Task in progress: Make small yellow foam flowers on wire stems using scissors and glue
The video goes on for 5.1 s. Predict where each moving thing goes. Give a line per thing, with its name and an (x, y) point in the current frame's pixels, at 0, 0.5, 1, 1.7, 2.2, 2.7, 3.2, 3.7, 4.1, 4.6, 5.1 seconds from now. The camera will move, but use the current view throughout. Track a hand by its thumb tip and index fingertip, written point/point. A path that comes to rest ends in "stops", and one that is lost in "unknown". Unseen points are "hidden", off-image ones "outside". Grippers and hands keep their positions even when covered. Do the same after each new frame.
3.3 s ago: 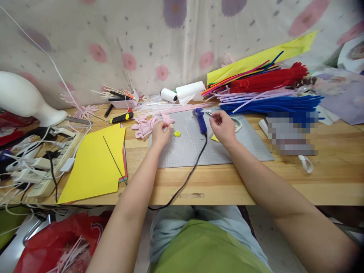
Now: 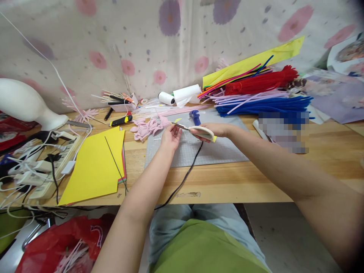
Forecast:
white-handled scissors: (196, 131) (221, 128) (217, 122) (219, 125) stops
small yellow foam rectangle: (177, 120) (174, 130) stops
thin white wire stem: (158, 139) (158, 139) (158, 139) (158, 139) (158, 139) (158, 139) hidden hidden hidden (161, 136) (159, 126)
left hand: (174, 125)/(174, 124) (162, 121)/(161, 120) (167, 128)/(165, 128) (186, 140)/(186, 140) (160, 135)/(161, 133) (186, 136)/(187, 135) (171, 131)/(172, 130) (170, 140)/(176, 138) (170, 143)/(172, 140) (159, 136)/(160, 136) (157, 129)/(158, 127)
right hand: (189, 132)/(199, 139) (218, 136)/(221, 136) (216, 125)/(223, 122) (185, 137)/(187, 137) (188, 134)/(189, 135) (185, 133)/(188, 134) (196, 127)/(196, 126) (195, 130)/(194, 130) (199, 126)/(199, 128) (202, 126)/(202, 126) (198, 126)/(201, 123)

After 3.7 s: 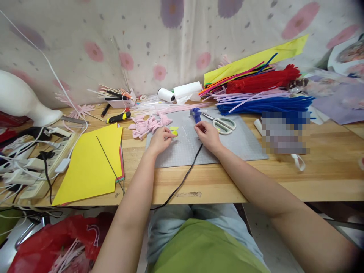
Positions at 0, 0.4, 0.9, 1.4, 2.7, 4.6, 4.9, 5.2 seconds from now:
blue hot glue gun: (197, 117) (197, 117) (197, 117) (197, 117) (197, 117) (194, 126) stops
thin white wire stem: hidden hidden (160, 134) (159, 123) (160, 120) (172, 131) stops
left hand: (170, 138)/(176, 136) (170, 141)/(171, 138) (159, 134)/(159, 133) (156, 126)/(157, 124) (165, 127)/(163, 122) (175, 134)/(168, 129) stops
right hand: (195, 128)/(194, 128) (200, 124)/(200, 126) (203, 124)/(202, 124) (199, 124)/(201, 121) (194, 124)/(198, 118) (191, 133)/(195, 135) stops

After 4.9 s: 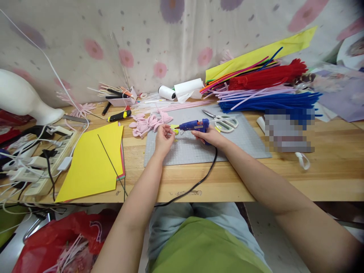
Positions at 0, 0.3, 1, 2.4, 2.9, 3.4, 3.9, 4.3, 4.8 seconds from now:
blue hot glue gun: (195, 125) (195, 125) (195, 125) (200, 116) (201, 120) stops
tiny yellow foam sliver: (176, 140) (176, 140) (176, 140) (176, 140) (176, 140) (176, 140) (176, 140) (178, 134) (182, 134)
left hand: (177, 133)/(169, 127) (177, 133)/(170, 127) (176, 133)/(170, 127) (170, 128)/(164, 127) (166, 127)/(160, 126) (171, 129)/(165, 127) (169, 129)/(163, 127) (170, 130)/(165, 127) (178, 135)/(175, 131)
right hand: (191, 132)/(196, 136) (190, 132)/(196, 136) (192, 133)/(195, 136) (195, 124)/(202, 117) (179, 141)/(177, 141) (180, 137)/(180, 138) (178, 137)/(178, 138) (178, 134)/(180, 136) (181, 130)/(185, 130)

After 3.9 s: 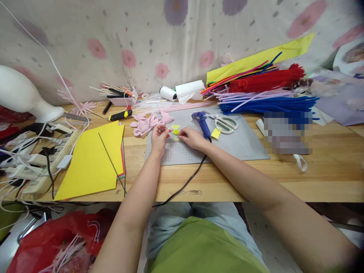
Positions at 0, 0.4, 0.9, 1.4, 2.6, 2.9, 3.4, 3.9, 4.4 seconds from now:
tiny yellow foam sliver: (176, 140) (178, 134) stops
thin white wire stem: (170, 130) (171, 130) (176, 134) (177, 135) (177, 134) (176, 133) stops
left hand: (170, 129)/(164, 127) (171, 130)/(166, 127) (179, 135)/(175, 132) (179, 137)/(177, 134) (179, 137)/(177, 133) (180, 138)/(178, 134) (182, 138)/(180, 138) (183, 137)/(180, 139) (179, 132)/(178, 134)
right hand: (178, 138)/(178, 138) (179, 134)/(180, 136) (182, 130)/(186, 131) (183, 134)/(182, 132) (181, 136)/(181, 133) (181, 137)/(181, 134) (181, 137)/(182, 134) (180, 138)/(182, 135) (183, 131)/(184, 129)

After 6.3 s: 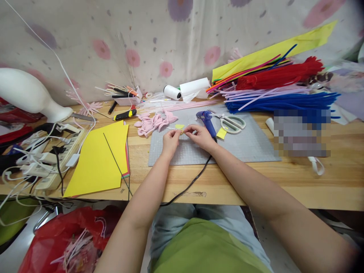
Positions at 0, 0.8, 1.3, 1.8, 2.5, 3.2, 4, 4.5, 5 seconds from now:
thin white wire stem: (177, 130) (177, 129) (180, 130) (183, 131) (186, 130) (179, 129) stops
right hand: (185, 133)/(183, 134) (183, 130)/(184, 131) (186, 129)/(188, 132) (185, 130)/(185, 133) (184, 132)/(186, 127) (184, 129)/(187, 134) (184, 134)/(186, 132) (186, 130)/(184, 127) (188, 122)/(185, 132)

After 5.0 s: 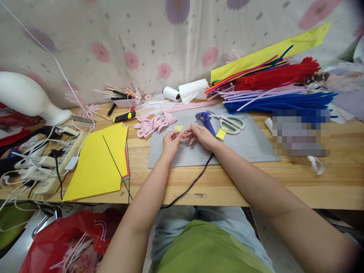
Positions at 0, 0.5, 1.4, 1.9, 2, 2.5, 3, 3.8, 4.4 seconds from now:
right hand: (188, 123)/(184, 133) (182, 131)/(185, 135) (185, 130)/(189, 135) (185, 125)/(191, 138) (188, 122)/(190, 138) (184, 128)/(189, 135) (184, 129)/(191, 136) (184, 129)/(188, 134) (188, 122)/(189, 137)

